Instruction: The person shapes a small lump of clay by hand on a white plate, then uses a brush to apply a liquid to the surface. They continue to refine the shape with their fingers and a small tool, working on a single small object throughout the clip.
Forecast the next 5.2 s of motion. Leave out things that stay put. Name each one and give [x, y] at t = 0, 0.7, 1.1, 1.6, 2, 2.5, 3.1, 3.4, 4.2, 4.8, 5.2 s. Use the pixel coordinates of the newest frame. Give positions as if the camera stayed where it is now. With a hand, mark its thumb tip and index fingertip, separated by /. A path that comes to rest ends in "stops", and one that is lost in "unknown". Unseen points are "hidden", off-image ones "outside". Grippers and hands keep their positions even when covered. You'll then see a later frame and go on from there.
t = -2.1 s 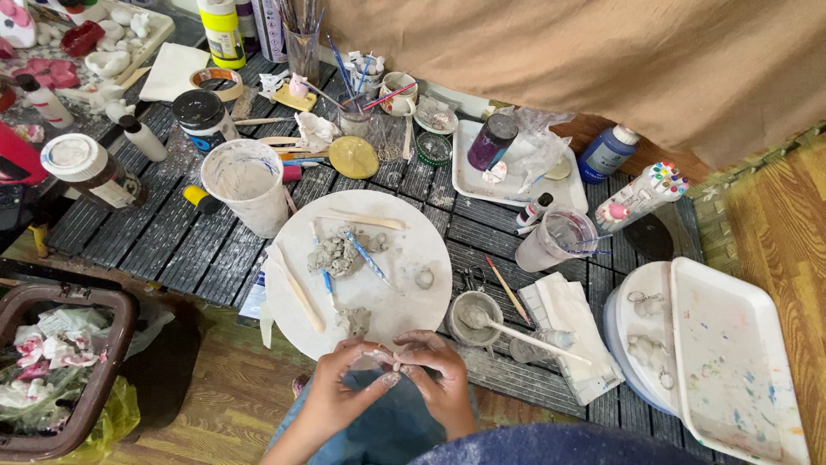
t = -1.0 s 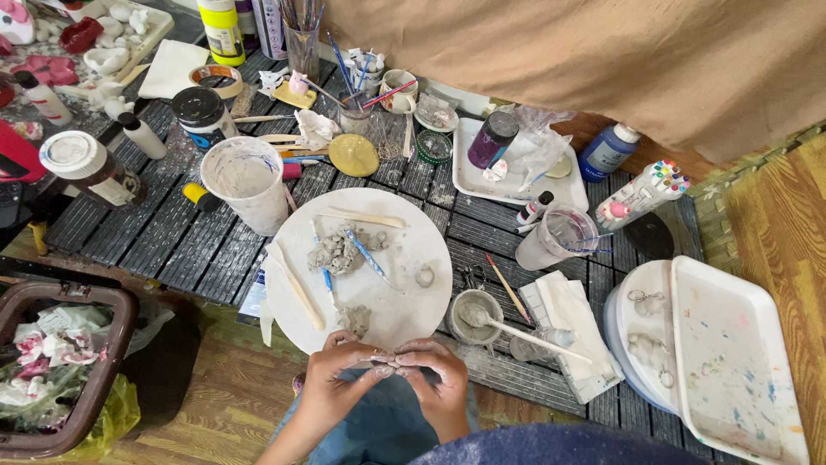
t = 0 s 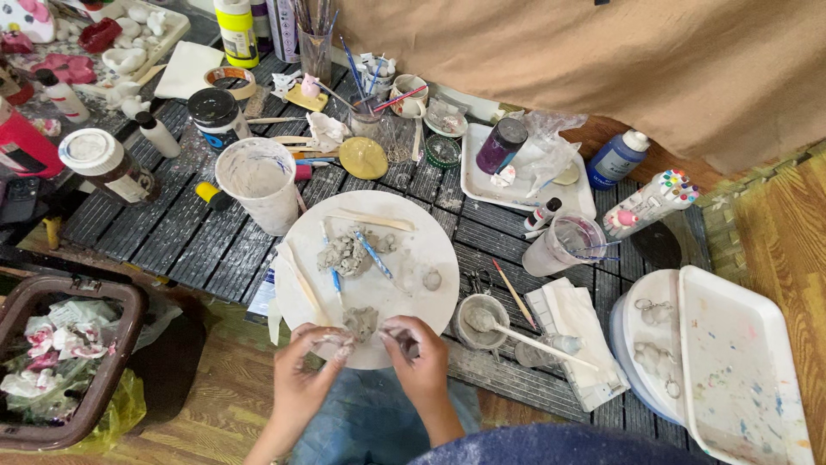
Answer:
small bit of grey clay: [343, 342] [337, 342] [381, 365] [384, 357] [351, 335] [377, 349] [385, 356] [384, 358] [395, 367] stops
left hand: [347, 352]/[343, 336] [342, 348]/[344, 338] [377, 371]/[371, 356] [379, 365]/[377, 352] [349, 346]/[344, 327] [362, 358]/[359, 338] [375, 363]/[370, 345] [376, 368]/[377, 359] [388, 378]/[385, 360] [397, 391]/[392, 373] [391, 382]/[391, 366]
right hand: [384, 336]/[390, 325] [375, 348]/[381, 324] [389, 366]/[390, 357] [393, 357]/[392, 349] [369, 323]/[365, 310] [384, 353]/[383, 339] [398, 354]/[388, 351] [398, 363]/[397, 356] [402, 365]/[400, 358] [407, 371]/[410, 366] [406, 372]/[408, 366]

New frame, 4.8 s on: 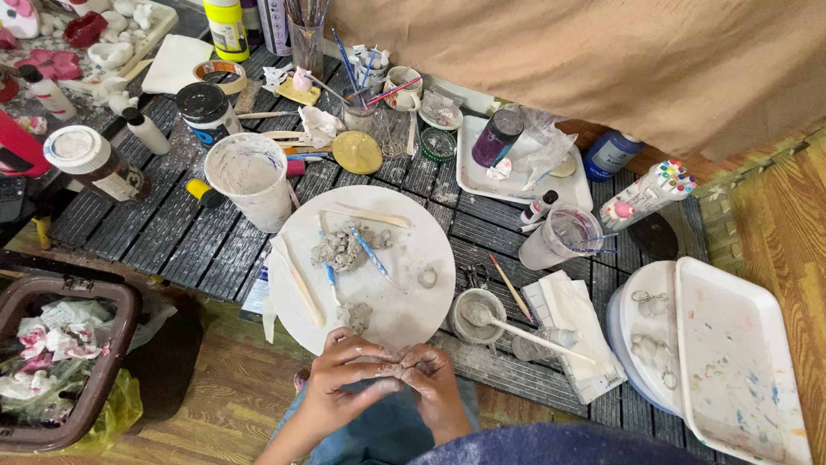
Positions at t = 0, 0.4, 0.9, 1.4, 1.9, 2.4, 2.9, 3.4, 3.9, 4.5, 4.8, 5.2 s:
grey clay figurine: [427, 276] [427, 276] [427, 276] [427, 276] [429, 280] [439, 316] [423, 317] [413, 302] [413, 303] [373, 300] [345, 309] [349, 330]
small bit of grey clay: [399, 371] [394, 369] [394, 367] [395, 367] [389, 357] [384, 341] [368, 351] [372, 346] stops
blue-handled sculpting tool: [370, 253] [370, 253] [370, 253] [370, 253] [370, 253] [370, 253] [370, 253] [370, 253] [370, 253] [370, 253] [372, 246] [462, 299]
left hand: [394, 389]/[390, 372] [389, 381]/[388, 365] [391, 375]/[384, 362] [388, 379]/[382, 363] [387, 364]/[387, 350] [382, 346]/[378, 332] [365, 363]/[363, 343] [357, 356]/[360, 335] [365, 332]/[361, 303] [362, 320]/[365, 290] [356, 322]/[346, 291] [355, 343]/[346, 313]
right hand: [405, 369]/[408, 364] [404, 370]/[405, 364] [406, 368]/[405, 360] [404, 361]/[404, 349] [423, 296]/[432, 260] [433, 332]/[437, 300] [427, 332]/[421, 301] [420, 309]/[413, 283] [411, 311]/[409, 282] [374, 309]/[373, 269] [379, 270]/[398, 245] [467, 301]/[451, 299]

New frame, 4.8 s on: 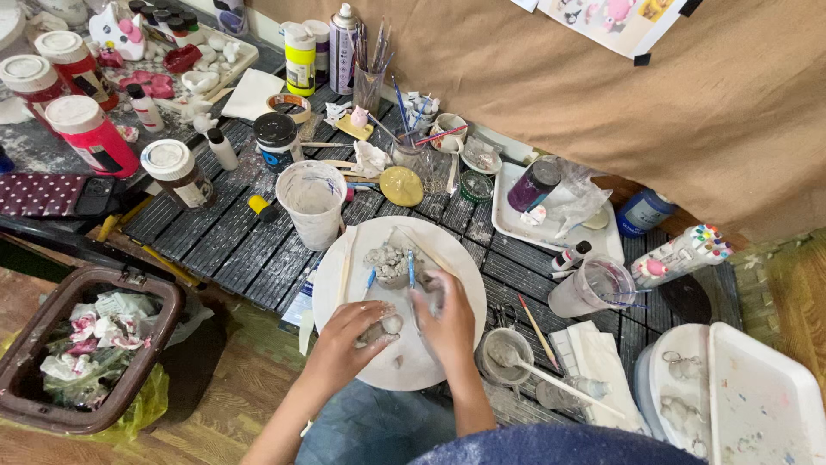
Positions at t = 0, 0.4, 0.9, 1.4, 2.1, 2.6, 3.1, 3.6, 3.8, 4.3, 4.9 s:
grey clay figurine: [386, 325] [387, 347] [411, 363] [413, 369] [411, 370] [409, 370] [408, 369] [407, 368] [397, 360] [364, 351] [409, 376]
blue-handled sculpting tool: [412, 271] [493, 330] [486, 388] [477, 387] [473, 386] [472, 388] [473, 383] [477, 382] [504, 349] [445, 298] [445, 298]
left hand: [390, 342]/[385, 310] [387, 362]/[383, 331] [410, 380]/[407, 351] [414, 386]/[405, 359] [414, 384]/[406, 362] [414, 386]/[406, 363] [411, 386]/[404, 361] [410, 384]/[402, 358] [400, 374]/[388, 351] [366, 364]/[355, 334] [405, 388]/[406, 361]
right hand: [413, 296]/[433, 274] [496, 335]/[480, 331] [450, 382]/[456, 373] [449, 382]/[464, 377] [446, 381]/[462, 379] [440, 382]/[458, 381] [444, 380]/[458, 379] [444, 383]/[458, 381] [466, 338]/[472, 335] [546, 313]/[567, 299] [626, 297]/[645, 294]

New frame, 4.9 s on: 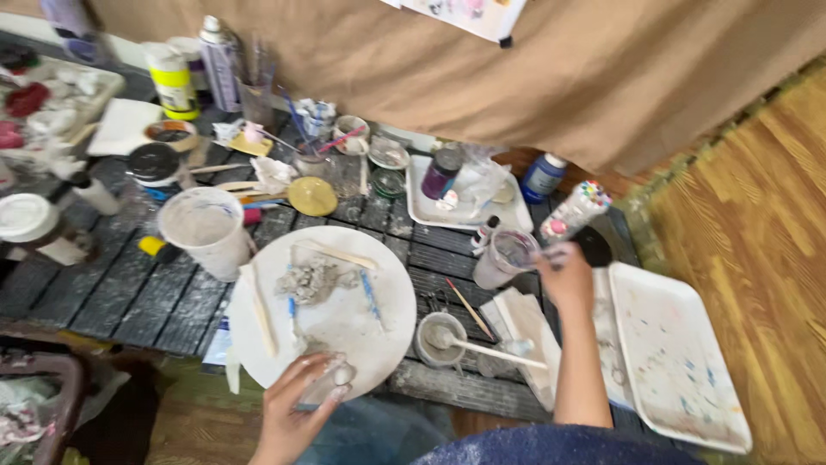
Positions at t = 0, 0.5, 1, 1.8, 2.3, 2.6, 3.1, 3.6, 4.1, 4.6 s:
grey clay figurine: [338, 376] [340, 375] [335, 369] [328, 369] [299, 352] [298, 353] [335, 366] [345, 371] [350, 374] [353, 375]
small bit of grey clay: [350, 364] [350, 364] [350, 364] [350, 364] [350, 364] [351, 360] [362, 378] [363, 371] [363, 370] hidden
blue paintbrush: [539, 257] [558, 243] [406, 366] [556, 243] [513, 258] stops
left hand: [339, 389]/[334, 362] [344, 389]/[336, 360] [341, 383]/[333, 356] [335, 379]/[326, 351] [306, 365]/[289, 334] [303, 366]/[289, 339] [339, 388]/[330, 358] [350, 388]/[339, 360] [351, 393]/[343, 364] [354, 395]/[343, 370]
right hand: [536, 257]/[552, 251] [550, 236]/[555, 233] [490, 359]/[487, 357] [595, 247]/[597, 247] [372, 358]/[372, 344] [354, 368]/[354, 359] [378, 374]/[376, 362] [373, 371]/[372, 364] [368, 375]/[371, 365] [371, 379]/[374, 367]

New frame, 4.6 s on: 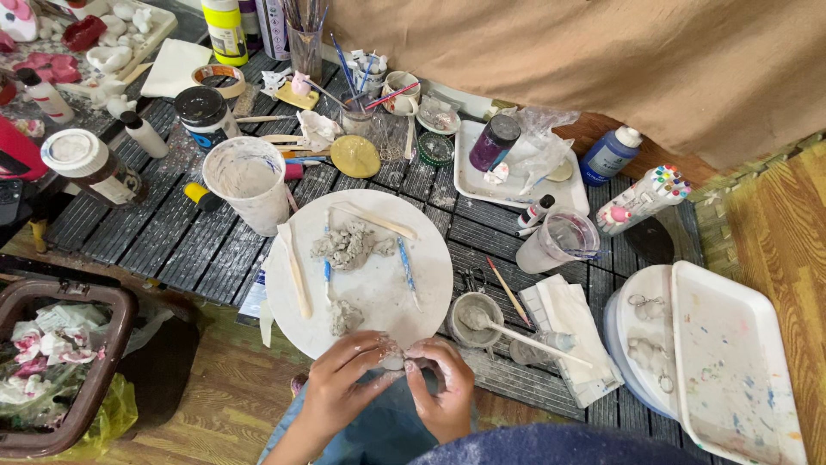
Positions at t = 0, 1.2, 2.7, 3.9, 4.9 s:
grey clay figurine: [391, 358] [397, 354] [400, 334] [405, 339] [424, 352]
left hand: [391, 378]/[382, 352] [402, 368]/[393, 336] [408, 346]/[395, 317] [411, 353]/[399, 330] [424, 364]/[409, 353]
right hand: [409, 363]/[412, 351] [424, 358]/[424, 348] [423, 331]/[423, 325] [429, 352]/[428, 329] [436, 349]/[435, 343]

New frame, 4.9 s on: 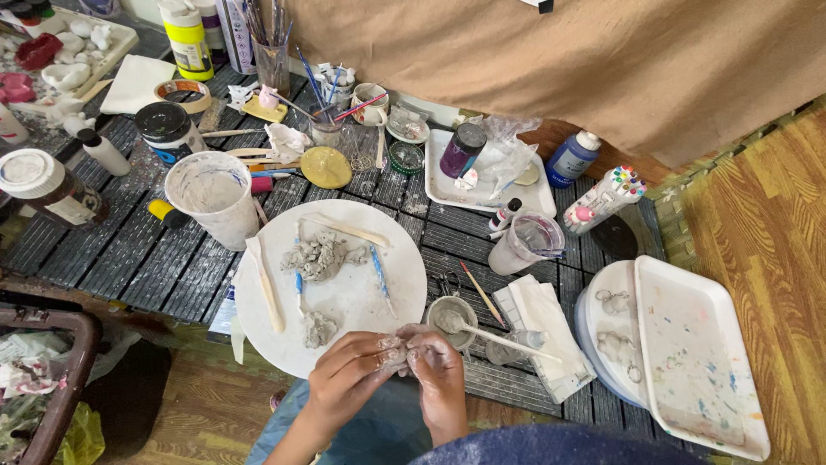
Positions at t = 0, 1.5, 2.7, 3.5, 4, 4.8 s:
left hand: [398, 367]/[384, 357] [393, 367]/[375, 341] [390, 361]/[393, 340] [376, 356]/[386, 342] [321, 273]/[302, 243] [344, 331]/[347, 314]
right hand: [412, 352]/[411, 347] [422, 369]/[419, 348] [416, 358]/[419, 339] [412, 361]/[420, 340] [417, 351]/[410, 332] [414, 365]/[418, 340]

